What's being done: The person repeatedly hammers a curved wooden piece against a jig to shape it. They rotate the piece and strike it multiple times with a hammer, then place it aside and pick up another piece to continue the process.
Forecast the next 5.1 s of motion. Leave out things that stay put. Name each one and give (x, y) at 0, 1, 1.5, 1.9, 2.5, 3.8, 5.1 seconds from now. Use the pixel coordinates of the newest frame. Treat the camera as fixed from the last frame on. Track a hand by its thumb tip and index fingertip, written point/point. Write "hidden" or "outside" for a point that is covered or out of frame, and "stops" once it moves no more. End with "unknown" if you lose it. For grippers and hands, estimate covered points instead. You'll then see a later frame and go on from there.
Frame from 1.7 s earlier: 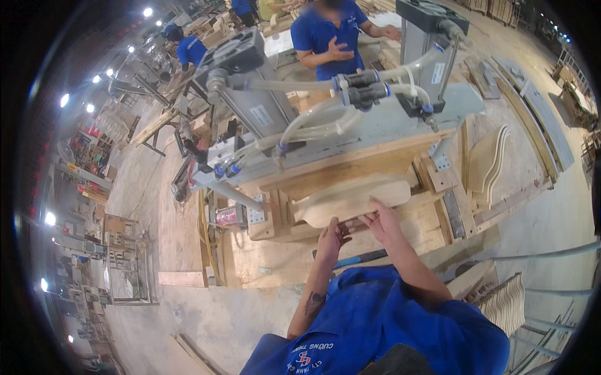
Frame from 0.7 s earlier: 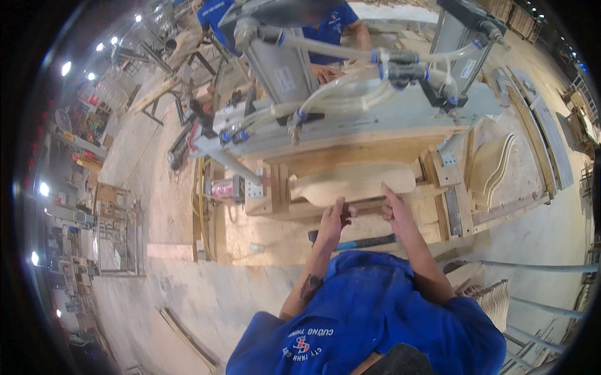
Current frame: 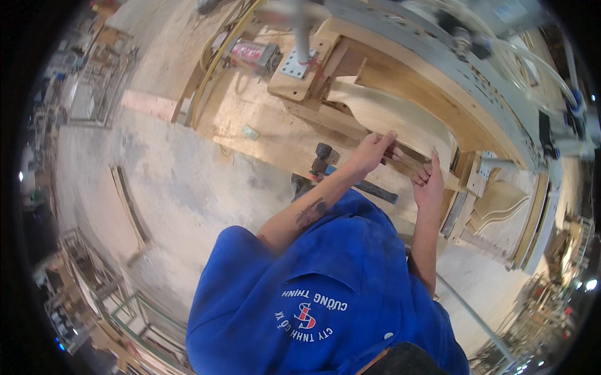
left hand: (396, 132)/(399, 147) (392, 129)/(396, 150) (390, 128)/(392, 151) (390, 129)/(393, 148) (385, 126)/(390, 144) (382, 127)/(389, 146) (359, 63)/(349, 69)
right hand: (436, 153)/(431, 158) (442, 154)/(436, 162) (440, 153)/(436, 165) (439, 153)/(434, 162) (435, 152)/(431, 160) (432, 155)/(428, 160) (402, 161)/(401, 156)

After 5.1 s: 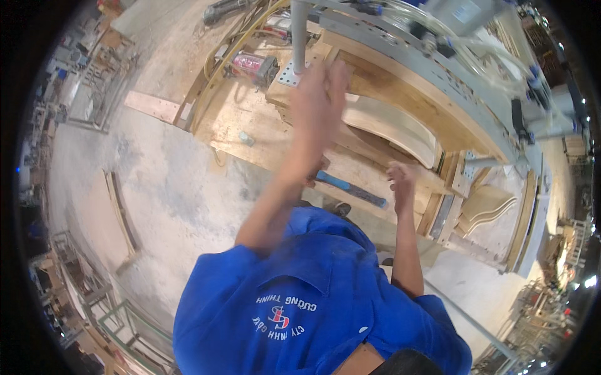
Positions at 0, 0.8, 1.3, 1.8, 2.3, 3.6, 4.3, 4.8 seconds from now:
blue-handled mallet: (338, 184) (469, 185) (464, 214) (446, 210) (434, 228) (411, 179) (404, 159) (433, 172)
left hand: (347, 66)/(339, 72) (188, 99)/(186, 93) (227, 139)/(221, 135) (362, 127)/(368, 120) (379, 201)/(384, 196) (391, 253)/(402, 245) (314, 40)/(319, 19) outside
right hand: (389, 164)/(388, 160) (390, 185)/(390, 175) (430, 198)/(430, 200) (424, 213)/(420, 218) (424, 206)/(422, 207) (396, 195)/(403, 194) (394, 202)/(402, 197) (415, 207)/(421, 204)

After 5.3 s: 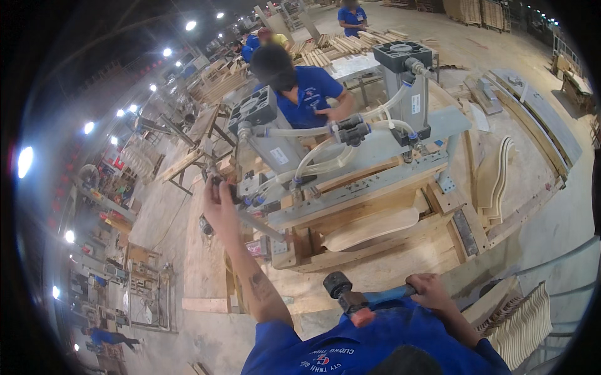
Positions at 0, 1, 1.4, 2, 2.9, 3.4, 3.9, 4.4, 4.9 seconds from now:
curved plywood backrest panel: hidden hidden hidden (509, 175) (559, 157) (566, 128) (545, 140) (530, 149) (477, 208)
blue-handled mallet: (374, 299) (367, 277) stops
left hand: (224, 181)/(217, 174) (372, 283)/(369, 272) (402, 281)/(398, 270) (432, 273)/(425, 265) (435, 256)/(439, 247) outside/(305, 363) (261, 361)/(286, 349) (379, 268)/(377, 257) (366, 281)/(370, 268)
right hand: (408, 295)/(410, 284) (432, 257)/(432, 255) (511, 193)/(516, 189) (515, 195)/(515, 196) (559, 178)/(561, 174) (582, 207)/(578, 182) (554, 218)/(557, 186) (554, 225)/(554, 200) (511, 246)/(506, 228)

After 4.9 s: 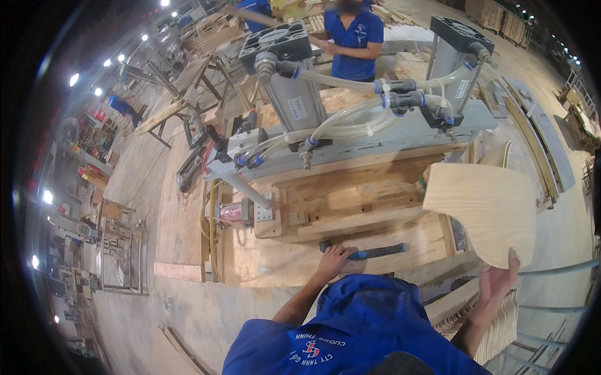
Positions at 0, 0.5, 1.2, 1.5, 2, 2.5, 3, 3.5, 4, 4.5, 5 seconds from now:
curved plywood backrest panel: (484, 208) (426, 231) (370, 248) (367, 250) (370, 246) (388, 235) (362, 219) (359, 201) (365, 201) (355, 201) (353, 198)
left hand: (351, 260)/(357, 247) (365, 274)/(374, 265) (339, 251)/(349, 251) (339, 256)/(347, 258) (343, 257)/(347, 263) (337, 260)/(346, 256) (324, 244)/(329, 236) (333, 215)/(334, 210) (337, 216)/(338, 211) (340, 205)/(351, 208) (340, 206)/(351, 210)
right hand: (511, 254)/(506, 235) (454, 255)/(442, 241) (376, 244)/(371, 241) (407, 231)/(397, 238) (410, 237)/(401, 245) (398, 253)/(382, 251) (383, 228)/(377, 220) (387, 202)/(381, 196) (392, 205)/(386, 199) (395, 200)/(390, 201) (395, 201)/(392, 201)

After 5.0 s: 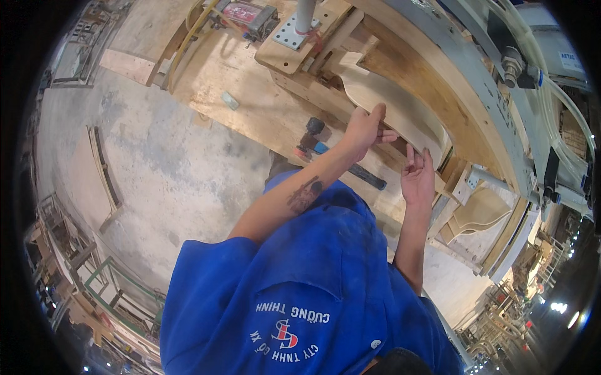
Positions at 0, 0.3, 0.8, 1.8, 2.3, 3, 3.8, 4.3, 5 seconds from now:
curved plywood backrest panel: (396, 106) (392, 102) (386, 97) (392, 104) (393, 105) (397, 123) stops
blue-handled mallet: (326, 151) (326, 151) (326, 151) (326, 151) (326, 151) (326, 151) (336, 158) (375, 143) (461, 171)
left hand: (384, 103)/(385, 114) (384, 104)/(385, 115) (387, 105)/(386, 117) (383, 107)/(383, 122) (385, 107)/(388, 115) outside/(345, 20) unknown
right hand: (428, 150)/(422, 145) (428, 152)/(423, 147) (430, 153)/(423, 151) (428, 152)/(425, 156) (427, 152)/(421, 151) (424, 154)/(418, 152) (346, 169)/(357, 156) (384, 182)/(396, 165) (429, 199)/(432, 200)

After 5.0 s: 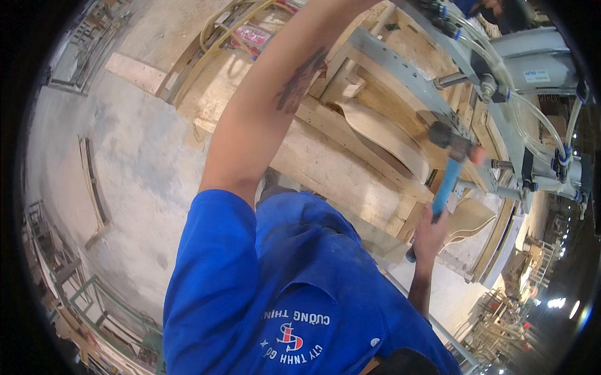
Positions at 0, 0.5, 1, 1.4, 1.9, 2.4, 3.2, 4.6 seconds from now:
blue-handled mallet: (449, 178) (448, 235) (450, 244) (393, 251) (434, 223) (415, 205) (348, 171) (347, 172)
left hand: outside outside outside outside outside outside outside (394, 175)/(403, 169)
right hand: (422, 207)/(424, 208) (428, 227)/(430, 226) (414, 234)/(413, 235) (379, 231)/(388, 226) (413, 213)/(413, 217) (394, 216)/(398, 217) (354, 188)/(360, 173) (357, 193)/(360, 179)

